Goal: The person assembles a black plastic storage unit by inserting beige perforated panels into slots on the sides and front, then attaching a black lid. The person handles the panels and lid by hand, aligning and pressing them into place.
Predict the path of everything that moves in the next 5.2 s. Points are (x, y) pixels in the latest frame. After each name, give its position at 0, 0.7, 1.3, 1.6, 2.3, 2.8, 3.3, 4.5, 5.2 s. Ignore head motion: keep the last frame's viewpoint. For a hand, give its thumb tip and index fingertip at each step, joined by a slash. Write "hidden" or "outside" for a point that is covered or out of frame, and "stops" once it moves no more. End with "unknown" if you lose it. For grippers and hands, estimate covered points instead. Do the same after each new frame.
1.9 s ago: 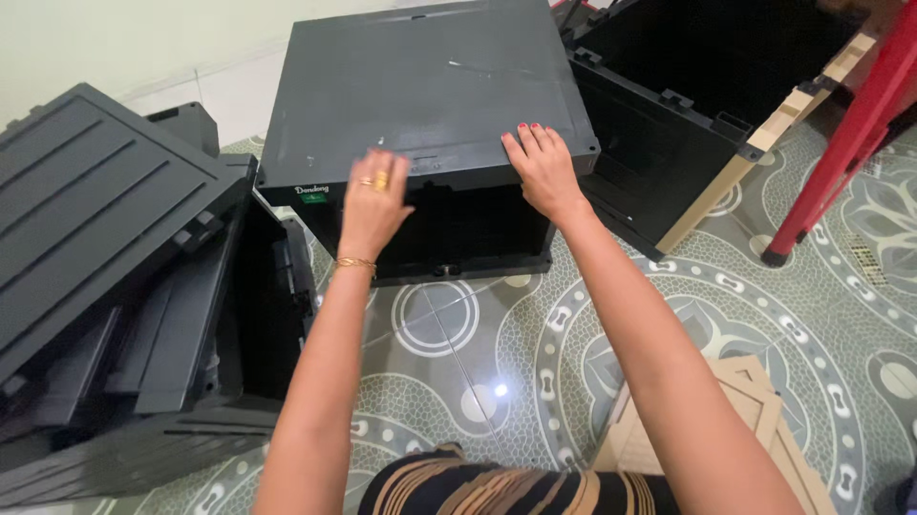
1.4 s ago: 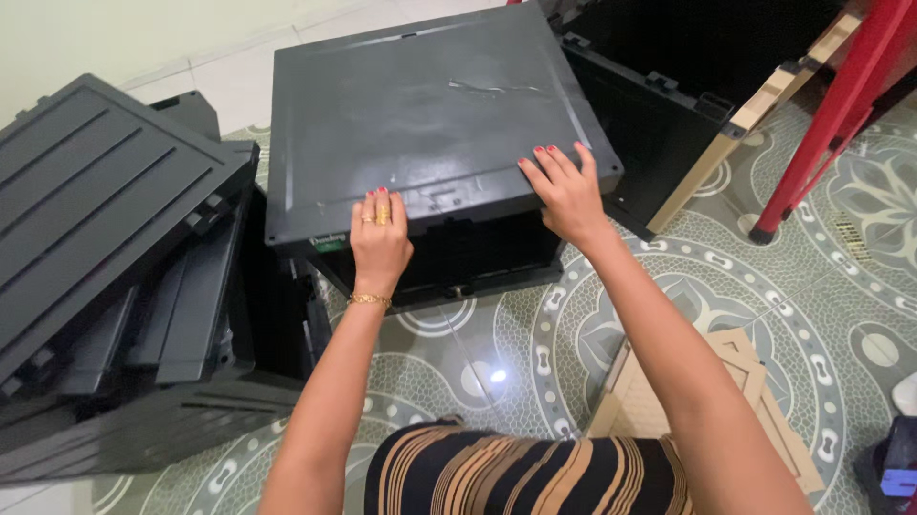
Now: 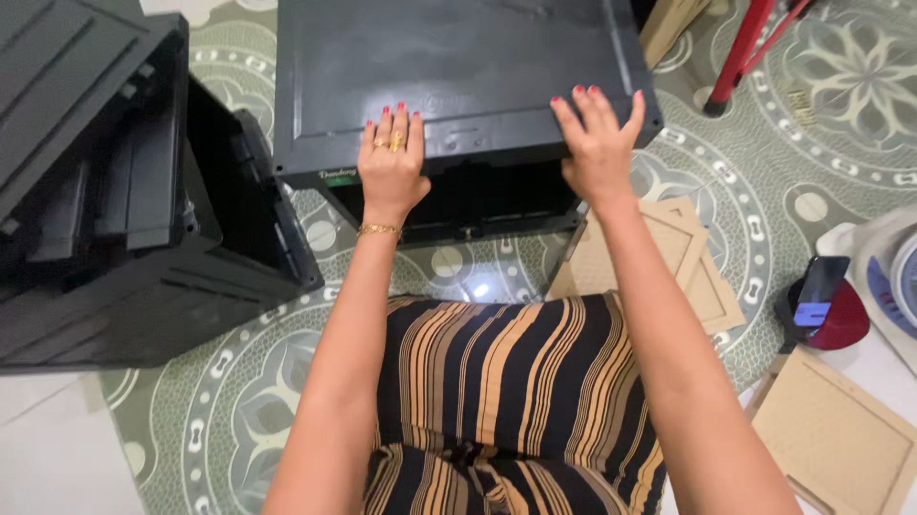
black plastic storage unit with lid: (458, 74) (451, 71) (447, 45) (441, 47) (440, 37) (464, 27) stops
beige woven-pattern door panel: (616, 265) (616, 265) (616, 265) (616, 265) (616, 265) (616, 265) (616, 265) (639, 232) (663, 197)
left hand: (408, 155)/(413, 113) (414, 137)/(414, 92) (427, 131)/(427, 90) (426, 129)/(427, 88) (415, 133)/(420, 82) (548, 124)/(561, 48) (583, 92)/(616, 29) (585, 93)/(616, 25) (627, 80)/(615, 45)
right hand: (577, 147)/(556, 103) (585, 114)/(568, 66) (588, 110)/(572, 54) (591, 103)/(575, 50) (596, 99)/(596, 46) (594, 104)/(597, 47) (617, 124)/(645, 69) (631, 209)/(641, 185) (619, 180)/(605, 140)

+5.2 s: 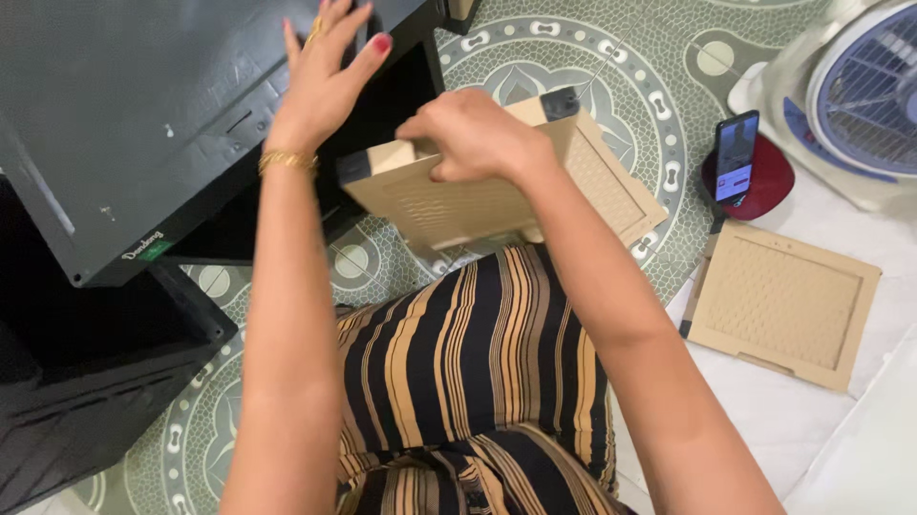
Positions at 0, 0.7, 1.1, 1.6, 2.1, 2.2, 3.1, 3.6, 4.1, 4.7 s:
black plastic storage unit with lid: (158, 93) (158, 93) (158, 93) (158, 93) (158, 93) (158, 93) (237, 40) (269, 51) (306, 60) (321, 68)
beige woven-pattern door panel: (466, 197) (411, 130) (406, 133) (406, 130) (412, 123) (414, 116) (386, 121) (434, 124) (447, 121) (461, 121)
left hand: (389, 54)/(367, 7) (348, 134)/(339, 82) (351, 147)/(335, 101) (352, 148)/(352, 115) (340, 136)/(355, 113) (339, 136)/(352, 111) (457, 36)/outside (434, 33)/outside (445, 27)/outside (463, 25)/outside
right hand: (439, 172)/(402, 134) (376, 130)/(363, 111) (364, 136)/(350, 113) (446, 87)/(475, 23) (449, 78)/(466, 30) (448, 75)/(465, 24) (452, 63)/(470, 14) (447, 67)/(471, 19) (445, 67)/(470, 20) (451, 61)/(478, 18)

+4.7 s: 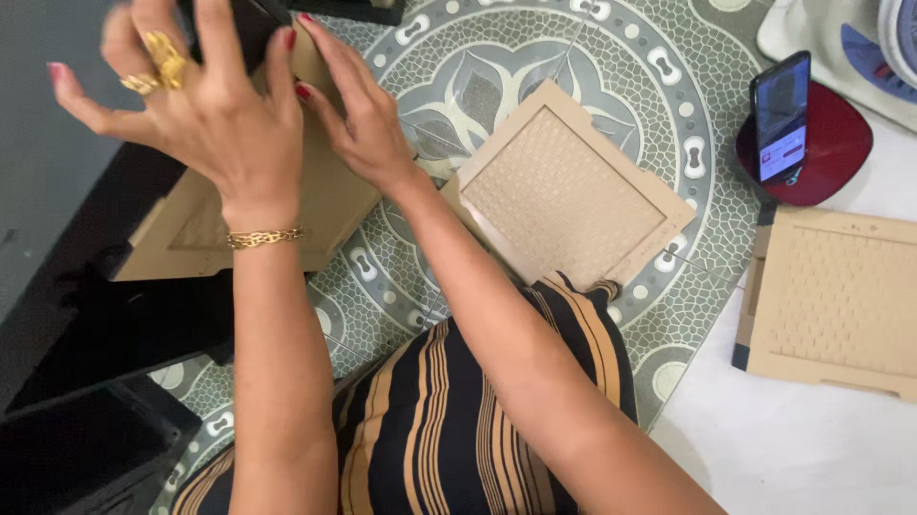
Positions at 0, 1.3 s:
black plastic storage unit with lid: (50, 186) (88, 197)
left hand: (274, 45)/outside (302, 65)/outside

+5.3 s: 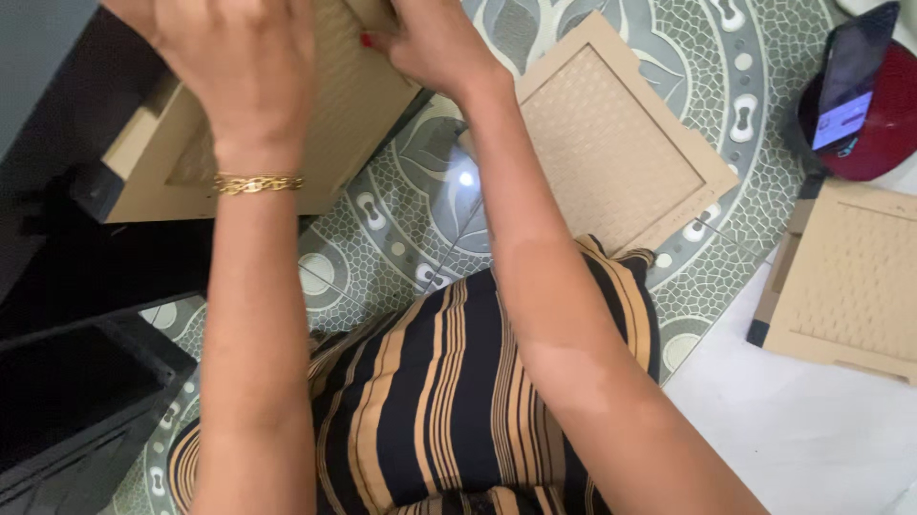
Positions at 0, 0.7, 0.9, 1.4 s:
black plastic storage unit with lid: (50, 143) (69, 123) (65, 128) (81, 146)
left hand: outside/(255, 1) (262, 9)/outside (267, 7)/outside (256, 31)/outside

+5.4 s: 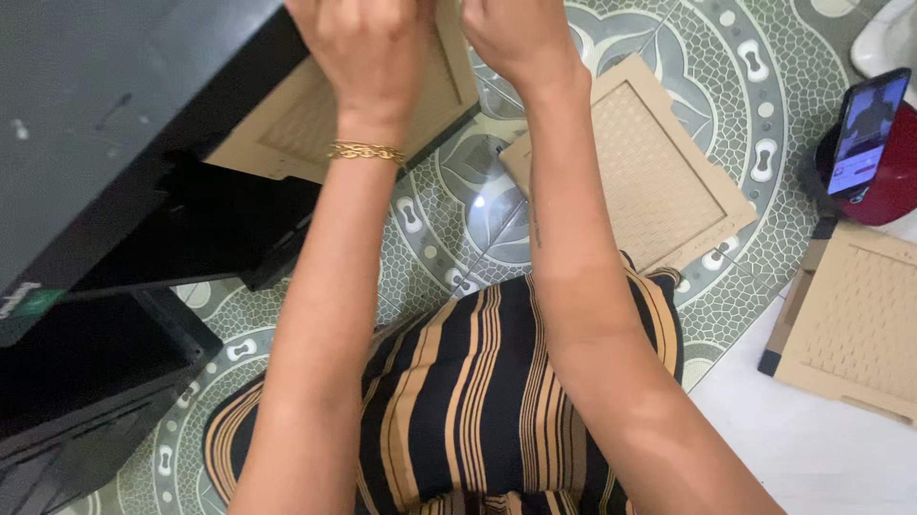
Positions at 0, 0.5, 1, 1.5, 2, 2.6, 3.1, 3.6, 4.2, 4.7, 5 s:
black plastic storage unit with lid: hidden (0, 117) (8, 128) outside outside outside (11, 164) (13, 189) stops

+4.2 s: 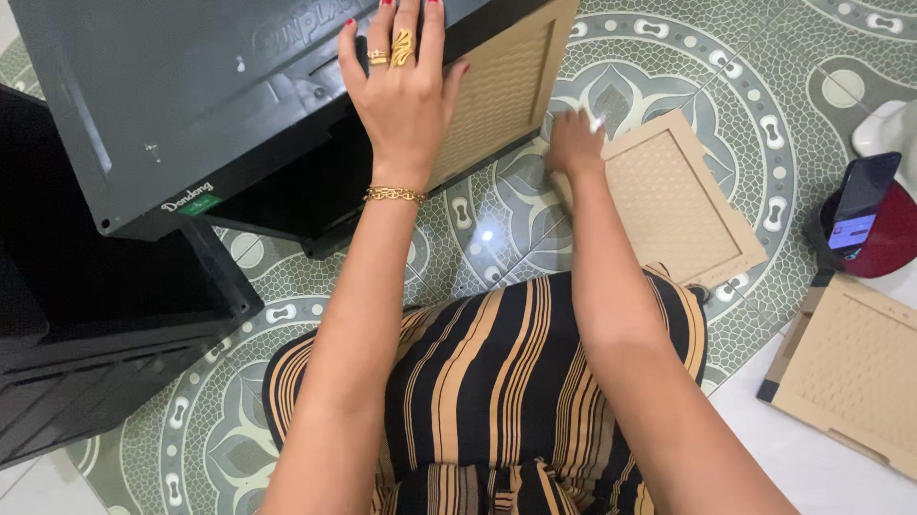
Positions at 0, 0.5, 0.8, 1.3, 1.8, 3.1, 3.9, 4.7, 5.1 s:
black plastic storage unit with lid: (208, 69) (208, 69) (208, 69) (208, 69) (208, 69) (208, 69) (235, 139) (256, 134) (240, 141)
beige woven-pattern door panel: (662, 205) (657, 203) (650, 185) (613, 166) (583, 182) (400, 182) (178, 268) (165, 271) (116, 294)
left hand: (455, 67)/outside (462, 49)/outside (456, 47)/outside (515, 113)/(474, 53) (544, 176)/(501, 128) (102, 192)/(80, 158) (99, 233)/(105, 186) (117, 227)/(66, 202) (93, 239)/(47, 217)
right hand: (548, 151)/(560, 114) (560, 182)/(563, 159) (563, 133)/(564, 126) (560, 94)/(583, 68) (492, 132)/(520, 116) (515, 147)/(501, 94) (361, 188)/(355, 158) (350, 174)/(361, 123) (340, 175)/(322, 122)

